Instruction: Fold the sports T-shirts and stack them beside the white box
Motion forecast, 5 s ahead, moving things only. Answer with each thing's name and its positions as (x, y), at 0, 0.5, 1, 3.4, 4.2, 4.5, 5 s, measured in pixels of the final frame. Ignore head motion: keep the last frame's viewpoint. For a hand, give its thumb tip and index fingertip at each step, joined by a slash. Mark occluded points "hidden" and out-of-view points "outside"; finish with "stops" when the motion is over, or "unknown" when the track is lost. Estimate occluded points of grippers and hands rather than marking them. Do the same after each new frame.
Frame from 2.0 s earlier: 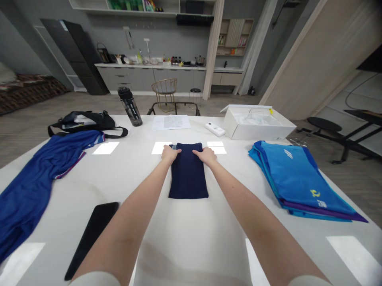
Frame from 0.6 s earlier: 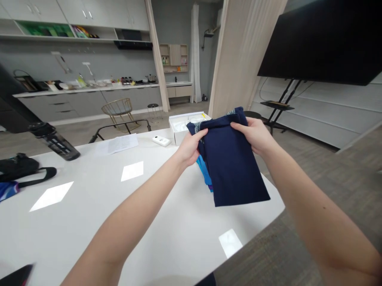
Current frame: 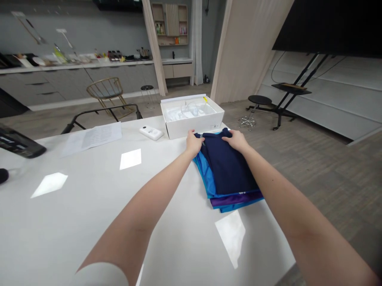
left hand: (204, 138)/(196, 130) (142, 187)/(145, 183) outside unknown
right hand: (223, 138)/(225, 132) (151, 183)/(151, 180) outside outside (51, 257)/(59, 236) outside (94, 242)/(114, 216)

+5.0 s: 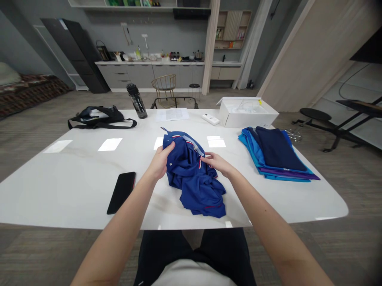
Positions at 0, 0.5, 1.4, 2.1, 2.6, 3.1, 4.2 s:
royal blue polo shirt with striped trim: (194, 175) (193, 176) (196, 178) (196, 183) (197, 183) (195, 174) (185, 104)
left hand: (176, 142)/(179, 142) (169, 145)/(167, 146) (174, 161)/(188, 143) (177, 154)/(174, 161) (179, 161)/(187, 160) (175, 137)/(175, 133) unknown
right hand: (201, 160)/(204, 155) (201, 155)/(205, 153) (206, 154)/(205, 152) (208, 177)/(201, 168) (217, 179)/(207, 168) (213, 143)/(217, 142) unknown

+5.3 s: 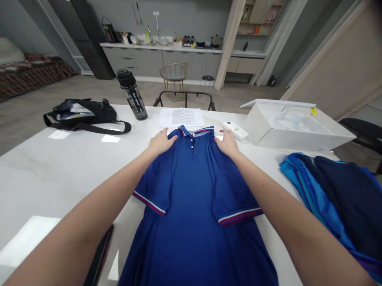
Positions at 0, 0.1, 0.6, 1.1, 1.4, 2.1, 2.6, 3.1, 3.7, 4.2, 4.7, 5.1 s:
royal blue polo shirt with striped trim: (194, 211) (194, 214) (195, 246) (195, 238) (195, 226) (192, 206) (193, 198) (193, 195) (194, 193) (194, 193) (194, 189) (194, 190)
left hand: (176, 137)/(167, 130) (170, 148)/(158, 142) (146, 199)/(150, 180) (126, 165)/(125, 163) (112, 149)/(109, 149) (186, 135)/(184, 140) (184, 131)/(183, 127) (183, 137)/(186, 135) (195, 130)/(191, 131) (190, 130)/(188, 128) (190, 126)/(190, 126) (188, 125)/(188, 119)
right hand: (215, 138)/(220, 132) (220, 149)/(226, 145) (243, 202)/(248, 195) (270, 184)/(267, 182) (285, 164)/(280, 160) (205, 139)/(206, 139) (212, 130)/(218, 127) (207, 134)/(208, 131) (209, 132)/(209, 133) (209, 131)/(209, 129) (209, 127)/(209, 127) (210, 128)/(212, 123)

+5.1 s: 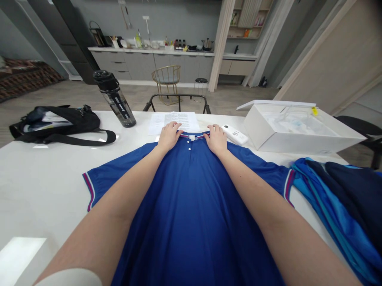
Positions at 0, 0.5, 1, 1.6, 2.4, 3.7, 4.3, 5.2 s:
royal blue polo shirt with striped trim: (191, 208) (192, 231) (195, 249) (197, 239) (196, 244) (197, 262) (197, 264) (201, 276)
left hand: (182, 132)/(181, 125) (142, 163)/(138, 154) (137, 169)/(135, 154) (150, 243)/(150, 215) outside outside outside unknown
right hand: (206, 134)/(208, 128) (240, 162)/(247, 156) (245, 167)/(250, 155) (248, 234)/(247, 208) outside outside outside outside

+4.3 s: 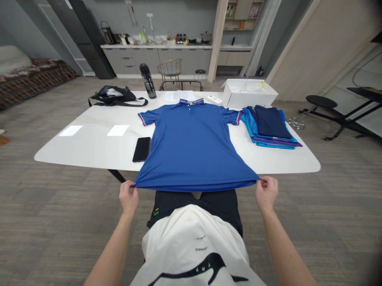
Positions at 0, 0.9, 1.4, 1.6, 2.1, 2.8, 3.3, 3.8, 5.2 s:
left hand: (134, 187)/(136, 185) (145, 165)/(148, 163) (173, 112)/(171, 109) (169, 111)/(168, 108) (159, 112)/(157, 110) (156, 113)/(153, 110) (151, 112)/(145, 109) (159, 111)/(155, 107) (240, 175)/(239, 176)
right hand: (259, 180)/(259, 180) (249, 164)/(250, 160) (202, 111)/(205, 109) (203, 108)/(206, 107) (218, 109)/(224, 109) (218, 110)/(223, 109) (225, 110)/(229, 108) (236, 110)/(237, 109) (233, 108)/(235, 108)

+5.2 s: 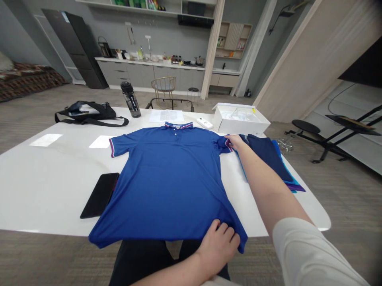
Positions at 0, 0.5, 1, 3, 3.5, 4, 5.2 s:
royal blue polo shirt with striped trim: (173, 183) (172, 182) (171, 181) hidden (164, 185) (162, 184) (161, 181)
left hand: (234, 240)/(233, 240) (229, 240)/(230, 232) (229, 235)/(230, 229) unknown
right hand: (224, 137)/(226, 136) (219, 149)/(222, 146) (219, 150)/(223, 144) unknown

